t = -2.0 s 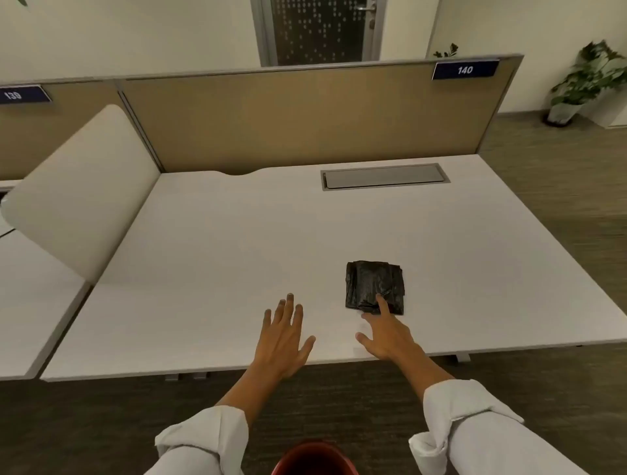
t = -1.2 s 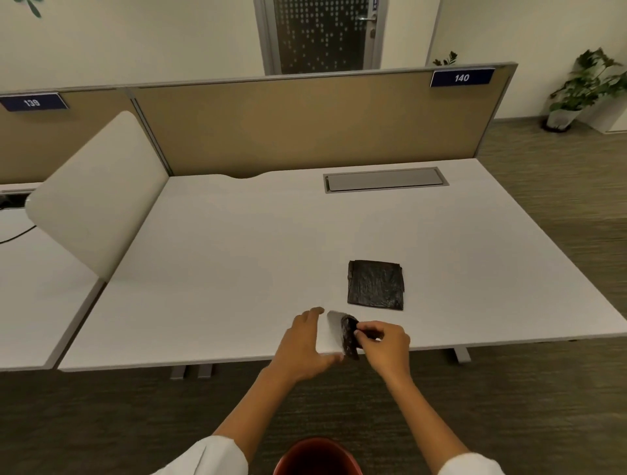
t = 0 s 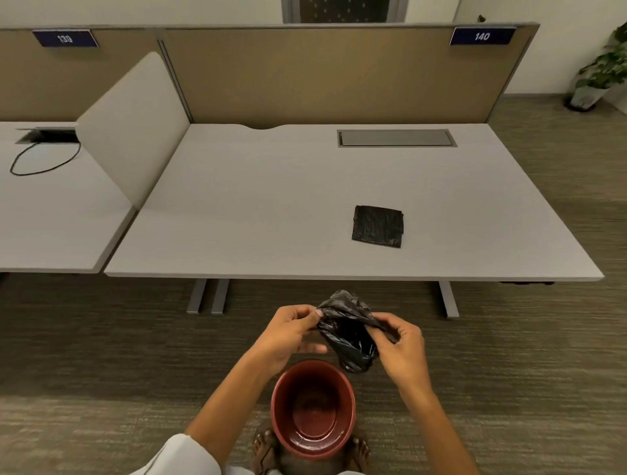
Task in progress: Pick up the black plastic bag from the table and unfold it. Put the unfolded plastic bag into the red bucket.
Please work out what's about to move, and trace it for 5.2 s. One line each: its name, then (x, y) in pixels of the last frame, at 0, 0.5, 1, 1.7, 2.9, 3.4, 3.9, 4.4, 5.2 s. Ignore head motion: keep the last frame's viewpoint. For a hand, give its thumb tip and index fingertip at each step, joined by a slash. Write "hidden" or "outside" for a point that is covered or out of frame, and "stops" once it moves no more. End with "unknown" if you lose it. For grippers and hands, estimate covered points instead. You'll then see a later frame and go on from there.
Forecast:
black plastic bag: (349, 331) (336, 326) (338, 317) (332, 318) (320, 315) (324, 307) (321, 324) (309, 324) (316, 324)
left hand: (321, 313)/(329, 323) (311, 298)/(318, 315) (297, 291)/(301, 289) (344, 300)/(343, 285) (289, 279)/(261, 299) (306, 299)/(287, 316) (272, 311)/(280, 318) (269, 322)/(266, 303) (238, 322)/(254, 334)
right hand: (366, 327)/(361, 317) (373, 311)/(373, 310) (378, 267)/(372, 267) (350, 279)/(329, 284) (394, 290)/(387, 287) (363, 277)/(383, 262) (379, 292)/(377, 294) (371, 285)/(367, 283) (395, 311)/(388, 315)

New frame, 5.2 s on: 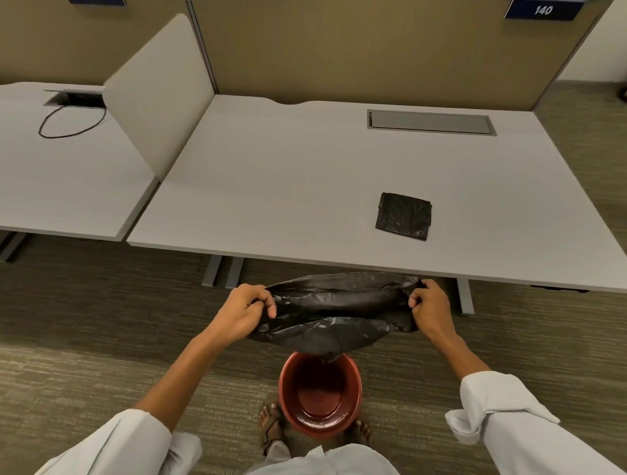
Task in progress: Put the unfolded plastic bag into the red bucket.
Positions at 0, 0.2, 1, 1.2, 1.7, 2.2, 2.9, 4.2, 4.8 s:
black plastic bag: (335, 313) (334, 319) (326, 355) (323, 355) (310, 370) (318, 384) (314, 368) (321, 388) (320, 392)
left hand: (258, 304)/(273, 318) (266, 308)/(278, 301) (297, 374)/(285, 317) (269, 355)/(276, 313) (272, 375)/(272, 337) (285, 388)/(285, 358) (282, 364)/(283, 351) (278, 407)/(276, 403) (276, 421)/(281, 411)
right hand: (417, 306)/(409, 310) (413, 309)/(401, 296) (365, 349)/(382, 307) (376, 357)/(377, 309) (340, 361)/(362, 337) (363, 376)/(364, 348) (357, 358)/(358, 345) (366, 406)/(362, 401) (352, 436)/(355, 420)

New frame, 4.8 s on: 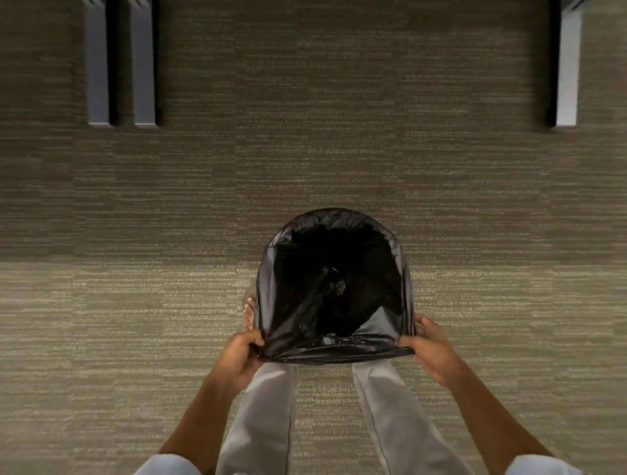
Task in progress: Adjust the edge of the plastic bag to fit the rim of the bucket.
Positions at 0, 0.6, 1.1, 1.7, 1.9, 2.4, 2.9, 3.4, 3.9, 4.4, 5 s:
black plastic bag: (335, 289) (335, 286) (335, 278) (339, 277) (336, 279) (335, 279) (337, 280) (338, 284) (336, 278) (337, 276) (338, 267)
left hand: (262, 348)/(268, 336) (270, 358)/(269, 345) (260, 327)/(265, 325) (258, 292)/(268, 292) (263, 298)/(267, 298) (259, 294)/(267, 296) (258, 288)/(277, 289) (261, 310)/(281, 308) (266, 316)/(284, 314) (260, 301)/(274, 307) (265, 307)/(277, 304)
right hand: (395, 348)/(397, 321) (402, 366)/(390, 352) (398, 333)/(391, 321) (408, 300)/(400, 302) (401, 309)/(399, 306) (410, 292)/(397, 296) (412, 280)/(393, 277) (393, 338)/(398, 331) (388, 344)/(386, 335) (414, 315)/(394, 313) (402, 309)/(398, 294)

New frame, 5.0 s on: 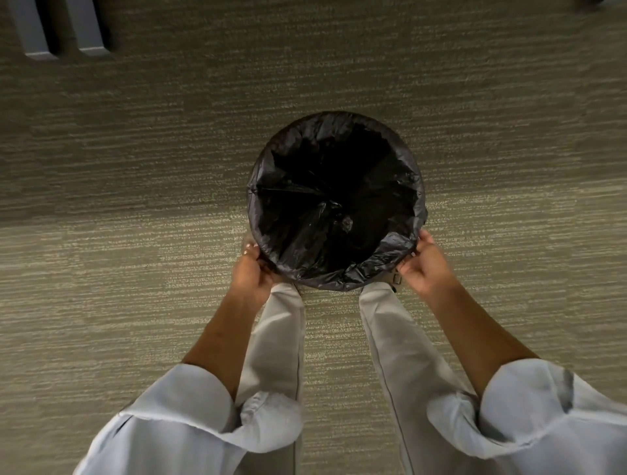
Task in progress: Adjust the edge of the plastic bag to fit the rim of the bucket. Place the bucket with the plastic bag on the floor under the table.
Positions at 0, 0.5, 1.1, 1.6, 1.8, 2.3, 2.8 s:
black plastic bag: (337, 202) (340, 215) (348, 220) (338, 220) stops
red bucket: (337, 202) (337, 202) (337, 202) (337, 202) (337, 202) (341, 219) (345, 215)
left hand: (260, 251)/(273, 247) (250, 248)/(273, 247) (247, 237)/(276, 243) (233, 241)/(256, 253) (241, 227)/(268, 239) (246, 227)/(269, 237) (254, 230)/(264, 227)
right hand: (410, 241)/(405, 226) (442, 234)/(405, 236) (307, 199)/(326, 197) (423, 231)/(419, 228) (455, 214)/(464, 210) (428, 204)/(408, 217) (413, 212)/(399, 217)

